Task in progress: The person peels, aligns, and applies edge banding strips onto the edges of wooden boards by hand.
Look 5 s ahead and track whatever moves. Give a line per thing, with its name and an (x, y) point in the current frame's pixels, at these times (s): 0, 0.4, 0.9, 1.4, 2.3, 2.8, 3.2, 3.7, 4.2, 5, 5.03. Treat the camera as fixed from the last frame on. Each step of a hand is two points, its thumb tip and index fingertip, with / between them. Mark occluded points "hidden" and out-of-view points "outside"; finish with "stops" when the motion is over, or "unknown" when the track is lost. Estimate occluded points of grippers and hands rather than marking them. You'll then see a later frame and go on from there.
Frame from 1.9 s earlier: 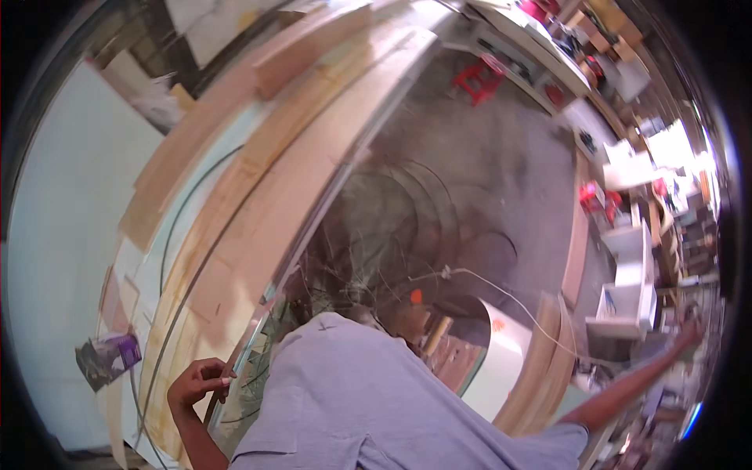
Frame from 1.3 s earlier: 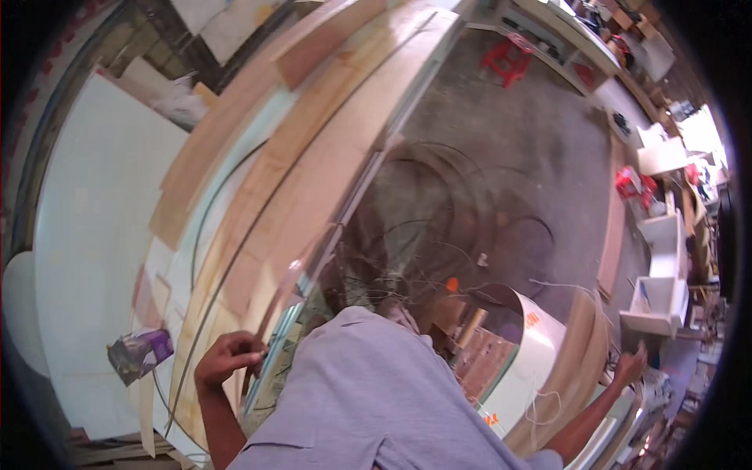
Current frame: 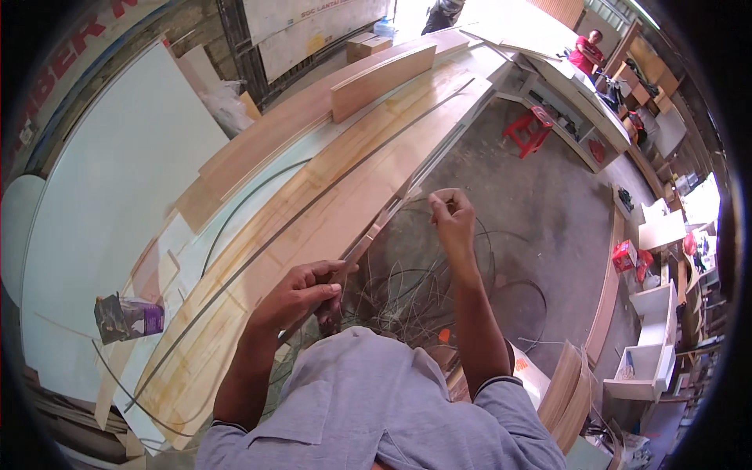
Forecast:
brown edge banding strip: (343, 270) (348, 273) (319, 302) (286, 303) (257, 270) (255, 267) (255, 263) (247, 264) (311, 209) (251, 171) (252, 168)
clear protective film strip: hidden hidden hidden hidden hidden hidden hidden hidden (432, 144) (512, 100) (514, 102)
left hand: (339, 286)/(352, 267) (335, 292)/(350, 278) (265, 328)/(281, 320) (226, 321)/(236, 314) (373, 288)/(373, 286) (363, 290)/(365, 287) (360, 277)/(362, 277) (327, 213)/(332, 218) (294, 216)/(298, 220) (200, 197)/(202, 199) (197, 196)/(200, 197)
right hand: (435, 193)/(434, 196) (400, 226)/(394, 216) (393, 273)/(391, 271) (429, 263)/(424, 262) (398, 280)/(389, 274) (384, 281)/(384, 279) (379, 268)/(373, 267) (395, 160)/(386, 166) (455, 119)/(452, 117) (563, 93)/(567, 95) (568, 95)/(572, 97)

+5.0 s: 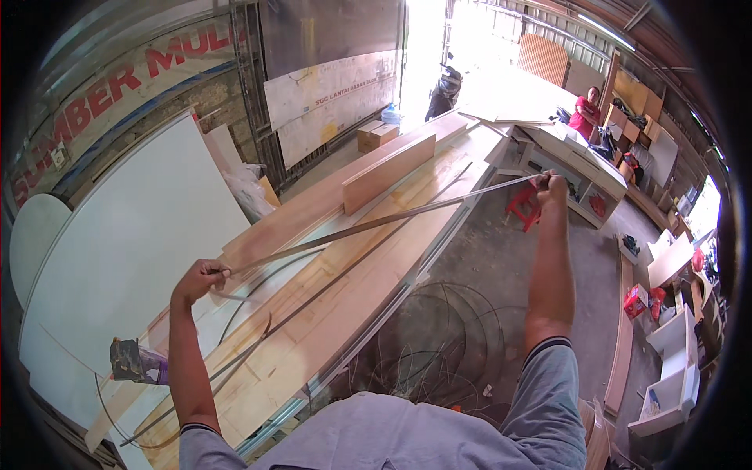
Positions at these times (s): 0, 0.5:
clear protective film strip: (499, 186) (524, 210)
left hand: (227, 273)/(228, 274) (202, 260)/(204, 263)
right hand: (547, 167)/(550, 168) (613, 197)/(615, 196)

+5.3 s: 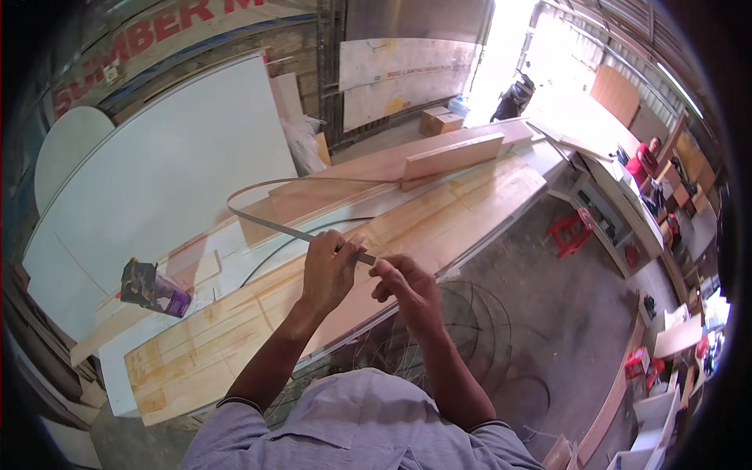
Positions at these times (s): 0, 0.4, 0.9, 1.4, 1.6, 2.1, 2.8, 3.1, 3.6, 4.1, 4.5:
long gray-brown edge banding strip: (253, 219) (253, 228) (249, 228) (283, 233) (310, 257) (342, 261) (376, 294) (373, 306) (357, 338) (336, 386) (343, 374)
clear protective film strip: hidden hidden hidden hidden (332, 272) (375, 296) (470, 328) (505, 344) (507, 363) hidden hidden
left hand: (358, 250)/(361, 237) (355, 256)/(365, 239) (334, 267)/(338, 247) (267, 206)/(290, 222) (283, 208)/(305, 223) (285, 183)/(304, 198) (252, 197)/(265, 212) (207, 210)/(222, 222) (151, 242)/(166, 249) (112, 264)/(125, 269) (117, 261)/(130, 266)
right hand: (390, 259)/(379, 263) (389, 258)/(381, 265) (332, 253)/(329, 260) (322, 272)/(322, 275) (339, 276)/(338, 278) (420, 314)/(422, 316) (595, 354)/(592, 353) (628, 349)/(624, 347) (638, 338)/(638, 340) (506, 386)/(508, 382) (368, 371)/(368, 371)

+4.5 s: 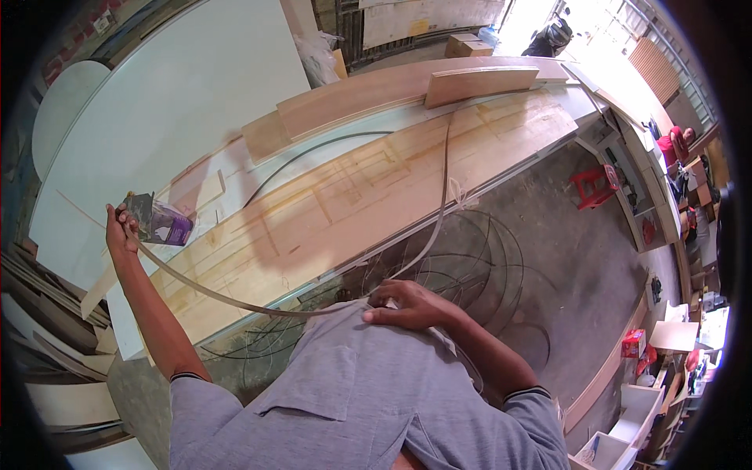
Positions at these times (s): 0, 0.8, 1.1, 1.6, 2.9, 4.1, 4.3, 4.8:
long gray-brown edge banding strip: (347, 305) (363, 168) (396, 141) (375, 131) (349, 154) (330, 168) (316, 151) (332, 151)
clear protective film strip: hidden (410, 257) (425, 248) (542, 202) (456, 242) hidden hidden hidden
left hand: (108, 201)/(122, 202) (352, 154)/(346, 155) (343, 116)/(336, 119) (270, 94)/(264, 102) (155, 108)/(147, 123) (300, 239)/(299, 208) (303, 190)/(308, 197) (318, 168)/(316, 179)
right hand: (374, 306)/(375, 304) (370, 162)/(369, 170) (438, 153)/(437, 166) (570, 220)/(567, 226) (457, 251)/(462, 237) (376, 120)/(376, 119) (380, 97)/(384, 81) (361, 146)/(362, 163)

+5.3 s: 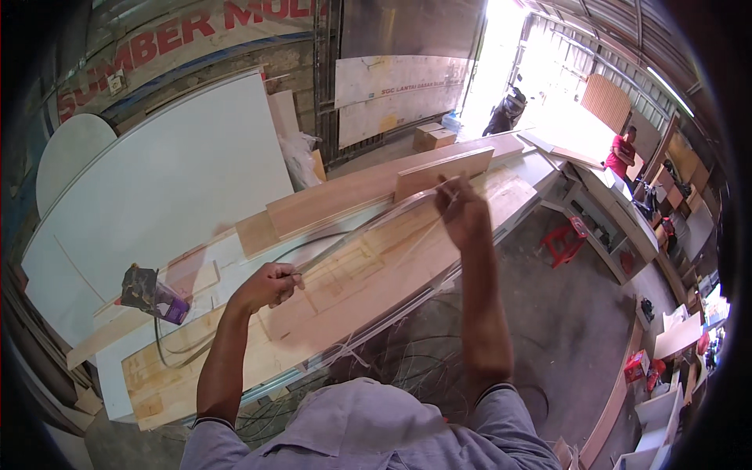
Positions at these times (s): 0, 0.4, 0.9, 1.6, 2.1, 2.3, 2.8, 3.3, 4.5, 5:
long gray-brown edge banding strip: (329, 251) (316, 241) (314, 248) (310, 264) (284, 264) (285, 270) (304, 256) (350, 231) (263, 247) (265, 289)
long translucent protective film: (425, 229) (504, 170) (560, 199) (453, 323) hidden hidden hidden hidden (511, 206) (435, 271)
left hand: (300, 277)/(298, 285) (268, 276)/(269, 283) (219, 295)/(221, 304) (200, 320)/(220, 307) (183, 326)/(202, 315) (179, 339)/(196, 327) (305, 276)/(309, 275) (333, 240)/(330, 255) (179, 279)/(175, 288) (187, 314)/(192, 321)
right hand: (464, 171)/(455, 176) (558, 116)/(550, 115) (623, 143)/(625, 140) (481, 338)/(473, 349) (393, 274)/(406, 256) (328, 256)/(332, 249) (308, 231)/(309, 229) (424, 193)/(429, 186) (565, 210)/(561, 208) (451, 270)/(441, 259)

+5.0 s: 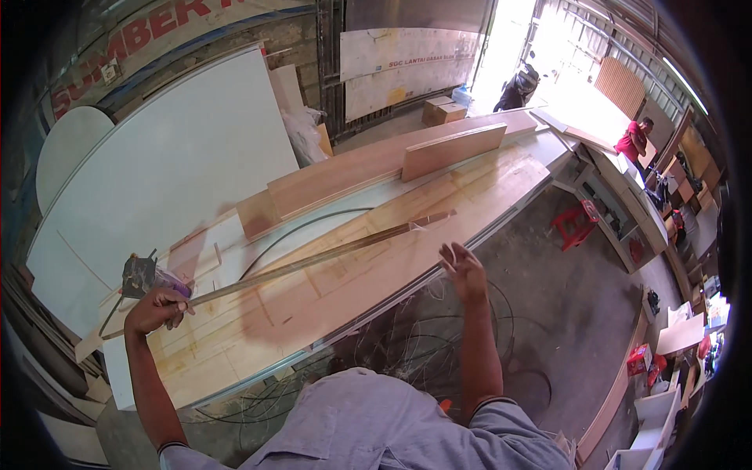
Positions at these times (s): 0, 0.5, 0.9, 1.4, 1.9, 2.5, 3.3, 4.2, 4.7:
long gray-brown edge banding strip: (264, 276) (262, 292) (337, 276) (350, 235) (298, 273) (261, 271) (235, 280) (208, 295) hidden
long translucent protective film: (447, 256) (413, 183) (402, 214) (478, 180) (520, 161) (573, 176) (598, 187) (617, 321) (607, 396)
left hand: (184, 304)/(190, 311) (202, 319)/(207, 318) (375, 234)/(373, 224) (346, 239)/(345, 259) (276, 292)/(276, 307) (215, 294)/(217, 306) (178, 298)/(180, 311) (177, 295)/(179, 306) (182, 273)/(189, 276)
right hand: (463, 255)/(454, 243) (431, 179)/(417, 196) (409, 118)/(393, 139) (527, 99)/(520, 105) (575, 95)/(569, 97) (643, 109)/(635, 110) (704, 168)/(700, 164) unknown

